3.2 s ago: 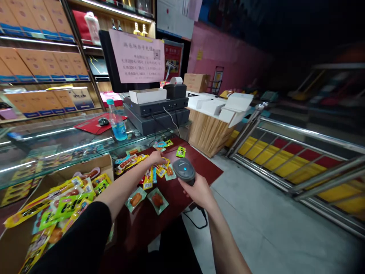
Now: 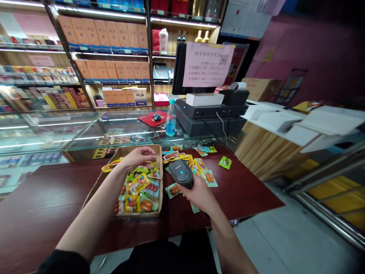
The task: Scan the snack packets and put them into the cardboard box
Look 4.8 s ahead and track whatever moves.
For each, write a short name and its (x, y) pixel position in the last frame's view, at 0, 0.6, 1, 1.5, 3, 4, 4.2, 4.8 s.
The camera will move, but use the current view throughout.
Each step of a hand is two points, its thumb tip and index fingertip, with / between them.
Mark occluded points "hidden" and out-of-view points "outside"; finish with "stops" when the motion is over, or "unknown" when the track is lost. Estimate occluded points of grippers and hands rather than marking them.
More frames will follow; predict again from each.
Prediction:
gray handheld barcode scanner: (181, 173) (230, 182) (241, 187) (226, 181) (176, 167) (190, 171) (204, 177) (209, 188)
green sausage snack packet: (209, 177) (209, 177) (213, 182) (203, 167) (167, 151) (155, 162) (153, 164) (153, 164)
green sausage snack packet: (173, 190) (173, 190) (173, 190) (173, 190) (173, 190) (173, 190) (173, 190) (173, 168)
left hand: (158, 158)/(155, 156) (213, 178)/(211, 175) (213, 192)/(212, 179) (206, 168)/(207, 167) (165, 151)/(162, 149) (174, 163)/(173, 160) (186, 181)/(186, 176) (176, 187)/(181, 184)
right hand: (180, 184)/(180, 176) (226, 189)/(226, 186) (236, 195)/(236, 193) (222, 189)/(222, 185) (174, 177)/(175, 174) (187, 180)/(187, 173) (201, 186)/(201, 181) (205, 197)/(205, 193)

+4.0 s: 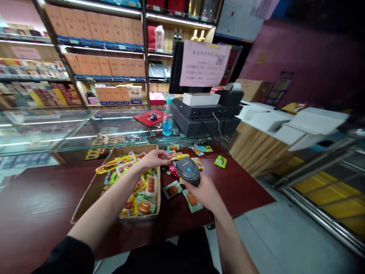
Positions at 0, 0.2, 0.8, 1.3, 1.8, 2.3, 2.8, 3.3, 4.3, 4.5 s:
gray handheld barcode scanner: (188, 170) (202, 176) (206, 187) (193, 155) (182, 149) (180, 152) (184, 150) (197, 144) (215, 138) (212, 139)
green sausage snack packet: (172, 190) (172, 190) (171, 167) (171, 149) (163, 143) (163, 144) (156, 146) (112, 208) stops
left hand: (172, 163)/(171, 160) (184, 180)/(184, 176) (174, 187)/(178, 184) (171, 148)/(170, 151) (163, 140)/(160, 141) (162, 141)/(160, 142) (156, 142)/(154, 143) (127, 155)/(123, 158) (182, 159)/(182, 157) (184, 153)/(182, 151)
right hand: (185, 180)/(185, 173) (199, 186)/(199, 180) (203, 196)/(203, 192) (192, 166)/(190, 159) (183, 159)/(179, 154) (183, 160)/(179, 156) (185, 160)/(181, 154) (196, 152)/(193, 149) (215, 148)/(213, 148) (213, 148)/(209, 144)

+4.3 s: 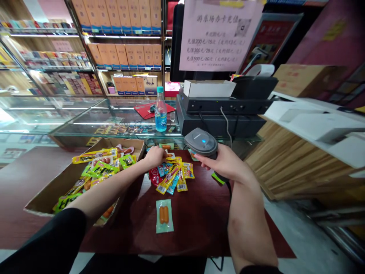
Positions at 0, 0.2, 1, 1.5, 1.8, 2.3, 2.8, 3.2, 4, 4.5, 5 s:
gray handheld barcode scanner: (201, 143) (197, 144) (178, 153) (177, 153) (177, 153) (177, 154) (185, 149) (187, 148) (185, 150) (175, 156) (175, 156)
long yellow sausage stick packet: (170, 156) (165, 152) (140, 159) (144, 153) (145, 153) (139, 149) (80, 186) stops
small yellow snack packet: hidden hidden hidden hidden hidden hidden hidden hidden (163, 157) (151, 144) (152, 147)
left hand: (166, 161)/(167, 159) (166, 155)/(165, 153) (148, 143)/(148, 151) (149, 153)/(147, 149) (148, 154)/(147, 150) (140, 154)/(139, 149) (104, 156)/(103, 153) (154, 156)/(154, 153) (156, 163)/(159, 159) (150, 149)/(146, 147) (153, 148)/(151, 144)
right hand: (197, 157)/(198, 156) (193, 157)/(192, 150) (174, 166)/(172, 157) (173, 167)/(171, 156) (173, 166)/(171, 156) (173, 167)/(171, 158) (181, 164)/(180, 157) (183, 162)/(184, 158) (182, 164)/(180, 154) (173, 171)/(171, 160) (172, 170)/(171, 159)

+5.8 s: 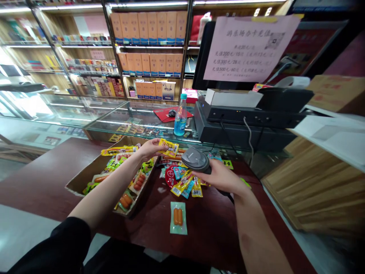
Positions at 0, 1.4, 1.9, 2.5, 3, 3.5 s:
gray handheld barcode scanner: (196, 161) (210, 155) (205, 157) (194, 162) stops
small yellow snack packet: hidden (192, 165) (187, 163) (172, 149) stops
left hand: (169, 148)/(165, 144) (189, 168)/(191, 166) (184, 171)/(187, 164) (171, 148)/(166, 146) stops
right hand: (193, 172)/(190, 162) (206, 167)/(207, 163) (201, 169)/(200, 162) (191, 174)/(189, 165) stops

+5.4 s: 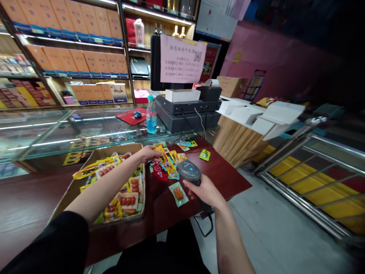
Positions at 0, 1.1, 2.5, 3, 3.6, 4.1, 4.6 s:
gray handheld barcode scanner: (189, 172) (171, 172) (212, 176) (213, 178) (168, 169) (155, 167) (155, 167)
blue snack packet: hidden hidden (167, 162) (170, 159) (143, 154) (137, 159) (130, 159)
right hand: (184, 181)/(187, 183) (165, 183)/(169, 185) (204, 185)/(208, 188) (205, 187)/(207, 190) (163, 179)/(166, 181) (150, 178)/(153, 176) (150, 178)/(153, 177)

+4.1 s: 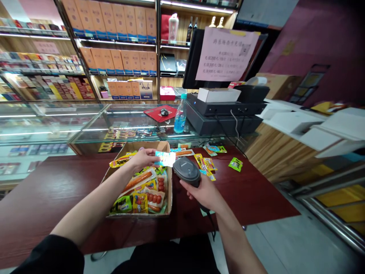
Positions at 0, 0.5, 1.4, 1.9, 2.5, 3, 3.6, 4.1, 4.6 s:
gray handheld barcode scanner: (187, 171) (186, 171) (223, 180) (247, 195) (225, 182) (199, 173) (196, 173) (214, 171) (222, 174)
blue snack packet: (165, 158) (159, 158) (148, 161) (141, 164) stops
blue snack packet: (197, 177) (197, 177) (197, 177) (197, 176) (190, 158) (170, 154) (170, 156) (142, 157) hidden
left hand: (163, 159)/(159, 156) (158, 158)/(154, 155) (192, 161)/(188, 158) (202, 179)/(203, 171) (194, 159)/(188, 155) (169, 153)/(164, 150) (169, 155)/(164, 151) (144, 153)/(140, 151) (175, 159)/(172, 156)
right hand: (182, 182)/(183, 180) (181, 182)/(183, 181) (217, 191)/(215, 185) (238, 204)/(240, 207) (220, 192)/(218, 186) (194, 184)/(195, 183) (191, 184)/(191, 184) (207, 181)/(208, 180) (213, 182)/(217, 185)

